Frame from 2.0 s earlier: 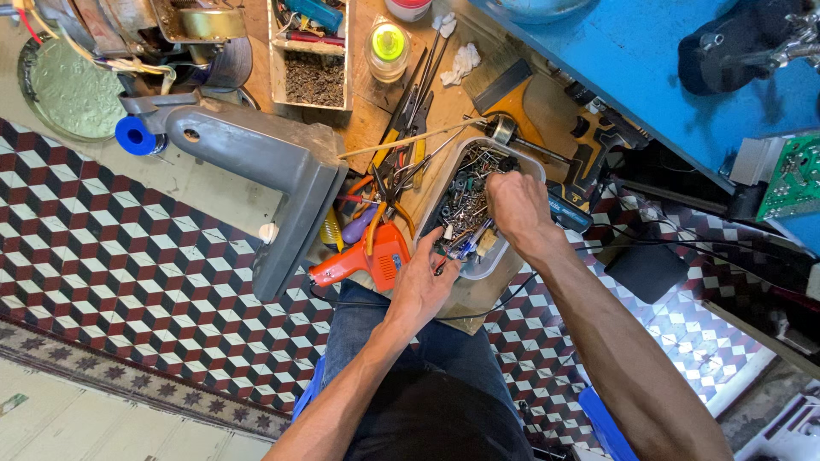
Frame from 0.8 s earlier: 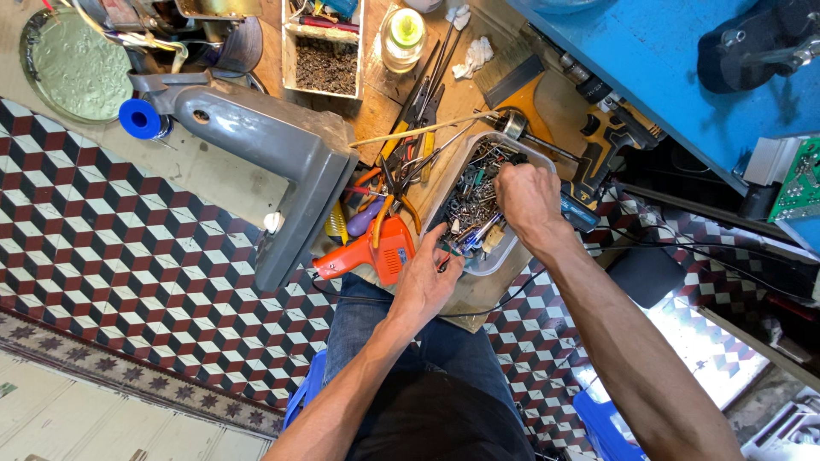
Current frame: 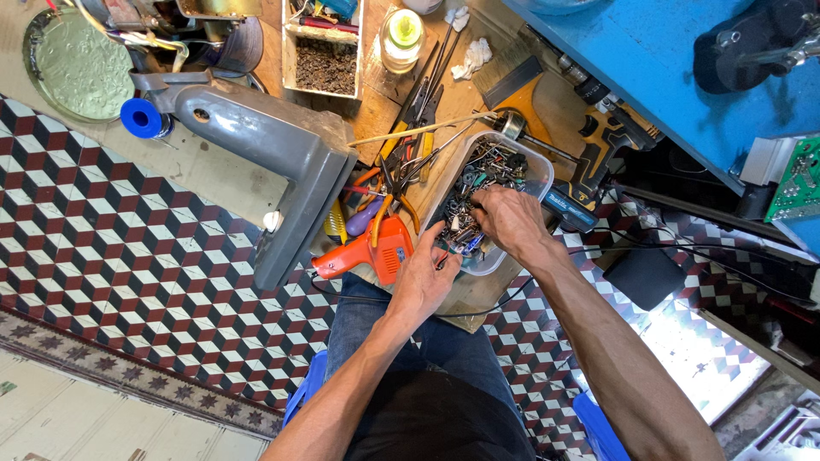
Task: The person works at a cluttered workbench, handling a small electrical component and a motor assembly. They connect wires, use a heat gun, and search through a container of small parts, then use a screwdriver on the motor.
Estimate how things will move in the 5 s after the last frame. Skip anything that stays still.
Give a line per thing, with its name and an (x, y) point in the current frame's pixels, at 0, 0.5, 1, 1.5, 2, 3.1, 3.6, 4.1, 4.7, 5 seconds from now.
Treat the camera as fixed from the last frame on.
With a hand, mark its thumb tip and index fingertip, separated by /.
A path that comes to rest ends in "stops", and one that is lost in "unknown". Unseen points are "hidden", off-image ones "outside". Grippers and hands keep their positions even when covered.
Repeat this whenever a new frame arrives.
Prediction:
small black capacitor with red wires: (441, 261) (441, 261) (442, 260) (447, 253) hidden (401, 274) hidden hidden hidden hidden
dark-handled hand tool: hidden hidden hidden hidden hidden hidden (591, 215) (579, 211) (546, 194) (540, 190)
left hand: (457, 260)/(439, 223) (458, 260)/(441, 222) (458, 258)/(442, 220) (463, 252)/(444, 214) (464, 239)/(438, 209) (424, 266)/(418, 239) (474, 221)/(472, 188) (473, 188)/(472, 136) (474, 232)/(480, 198) (475, 241)/(478, 200)
right hand: (476, 215)/(474, 203) (482, 214)/(477, 203) (495, 200)/(490, 189) (486, 207)/(465, 178) (497, 199)/(490, 176) (463, 210)/(452, 199) (606, 223)/(626, 207) (616, 221)/(619, 217) (537, 201)/(553, 185) (530, 195)/(543, 180)

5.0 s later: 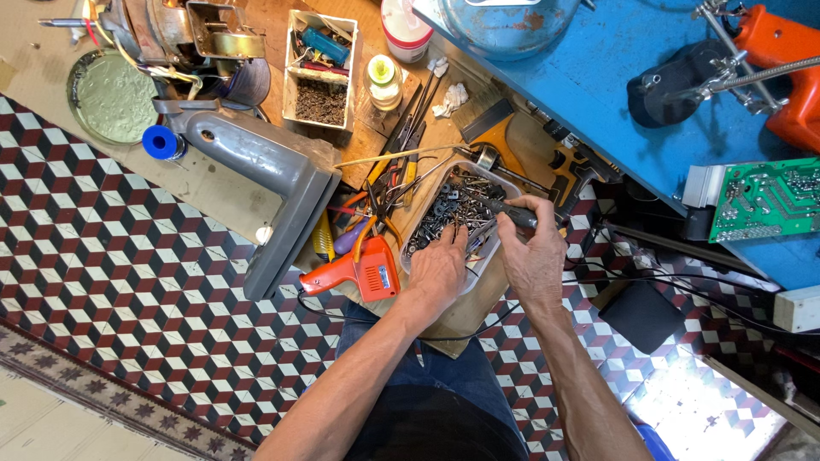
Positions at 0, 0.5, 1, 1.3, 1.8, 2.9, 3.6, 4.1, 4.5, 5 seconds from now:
clear plastic tub of screws: (461, 223) (465, 221) (464, 222) (464, 221) (462, 219) (464, 219) (453, 237) stops
small black capacitor with red wires: hidden hidden hidden hidden hidden (398, 280) (379, 275) (351, 273) (218, 242) (144, 237)
dark-handled hand tool: (510, 213) (498, 217) (504, 197) (511, 193) (516, 202) (435, 276) stops
small metal screw: hidden hidden hidden hidden hidden hidden (470, 241) (421, 270) (326, 260) (215, 228)
left hand: (458, 262)/(460, 225) (459, 267)/(464, 234) (457, 271)/(464, 235) (457, 269)/(464, 234) (453, 252)/(458, 232) (416, 264)/(420, 253) (400, 264)/(407, 248) (371, 309)/(368, 223) (241, 285)/(234, 166) (127, 300)/(49, 185)
right hand: (501, 217)/(513, 203) (489, 219)/(501, 208) (493, 200)/(504, 188) (500, 193)/(514, 182) (504, 205)/(518, 194) (484, 184)/(480, 179) (491, 220)/(492, 219) (438, 281)/(435, 257) (341, 274)/(345, 255) (214, 244)/(239, 230)

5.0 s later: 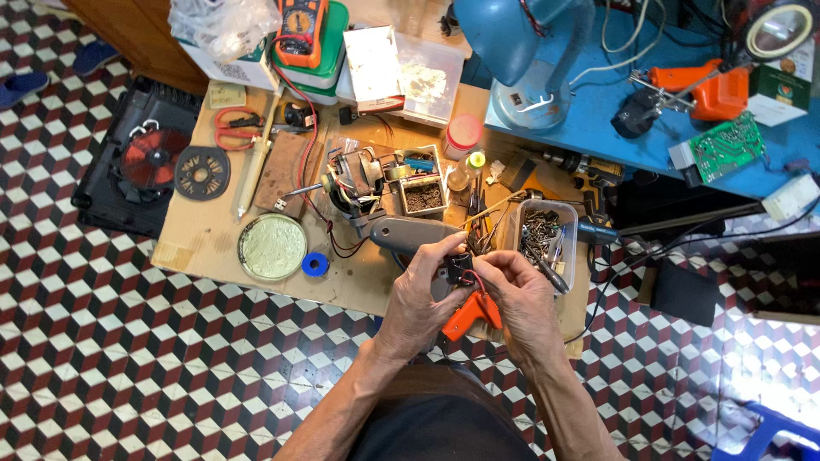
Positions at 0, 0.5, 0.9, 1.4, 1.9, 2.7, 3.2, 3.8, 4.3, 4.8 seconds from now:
small black capacitor with red wires: (460, 268) (464, 314) (443, 344) (362, 302) (293, 232) (322, 175) (326, 153) (358, 177) (365, 167) (365, 171)
small metal screw: (473, 260) (476, 296) (463, 325) (392, 278) (320, 219) (346, 184) (394, 150) (398, 191) hidden hidden
left hand: (477, 292)/(464, 235) (481, 339)/(468, 290) (451, 380)/(448, 321) (358, 328)/(361, 277) (288, 262)/(299, 197) (328, 174)/(328, 147) (343, 155)/(342, 145) (357, 175)/(364, 174) (359, 172)/(368, 172) (353, 177)/(373, 175)
right hand: (482, 263)/(480, 258) (487, 306)/(479, 292) (477, 343)/(473, 317) (399, 307)/(404, 282) (322, 236)/(330, 223) (351, 189)/(356, 185) (394, 156)/(396, 153) (403, 193)/(404, 194) (380, 165)/(375, 164) (379, 174)/(374, 172)

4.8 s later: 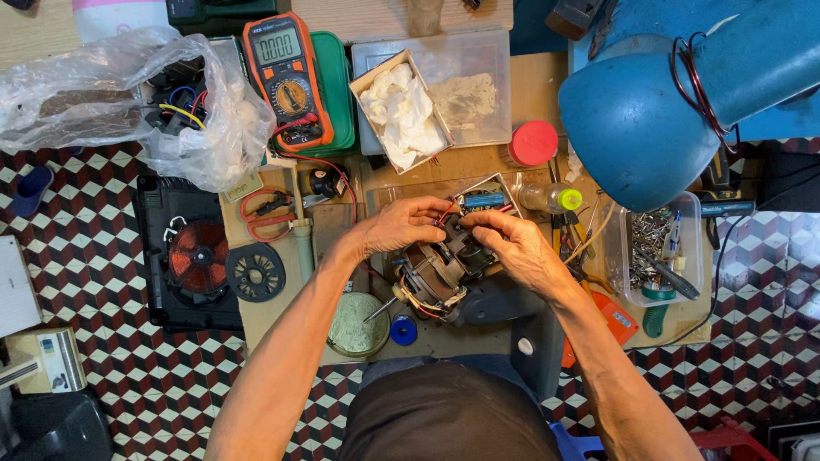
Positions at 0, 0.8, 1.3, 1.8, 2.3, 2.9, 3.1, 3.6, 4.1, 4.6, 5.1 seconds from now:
small black capacitor with red wires: (451, 223) (454, 219) (459, 219) (464, 218) (444, 215) (450, 215) stops
purple-handled screwdriver: hidden hidden hidden (574, 297) (574, 297) (574, 297) (574, 297) (581, 287) (587, 277) (750, 382) (470, 137)
left hand: (441, 238)/(455, 211) (442, 225)/(451, 209) (454, 224)/(450, 206) (455, 219)/(451, 205) (458, 219)/(446, 199) (460, 218)/(445, 194) (465, 218)/(449, 194) (463, 217)/(443, 194) (458, 212)/(444, 192) (456, 213)/(450, 195) (453, 218)/(452, 195)
right hand: (478, 233)/(465, 223) (477, 218)/(463, 206) (482, 214)/(470, 197) (492, 217)/(484, 197) (533, 264)/(536, 244) (634, 320)/(626, 315) (592, 318)/(583, 319) (567, 284)/(575, 285) (578, 280)/(593, 289) (719, 374)/(769, 352) (419, 144)/(456, 103)

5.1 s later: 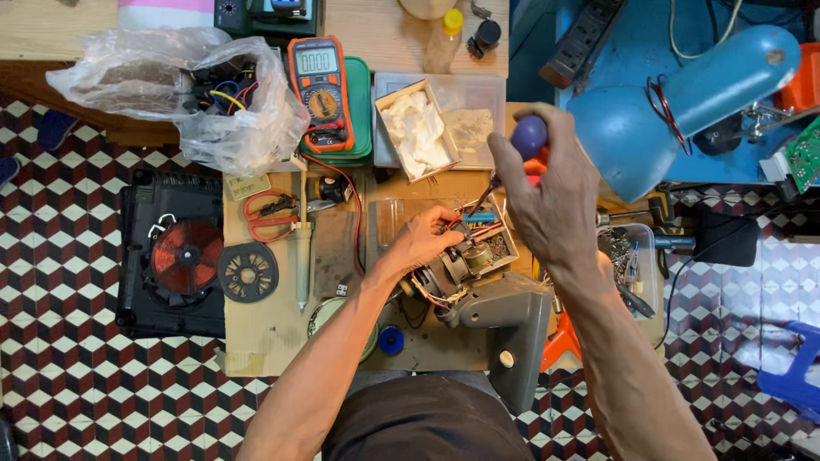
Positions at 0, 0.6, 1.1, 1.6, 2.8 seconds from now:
purple-handled screwdriver: (527, 138) (446, 125) (448, 123) (447, 121) (440, 122)
right hand: (492, 138)/(521, 113) (424, 131)/(447, 119) (425, 129)/(448, 117) (424, 127)/(447, 116) (426, 141)/(449, 126)

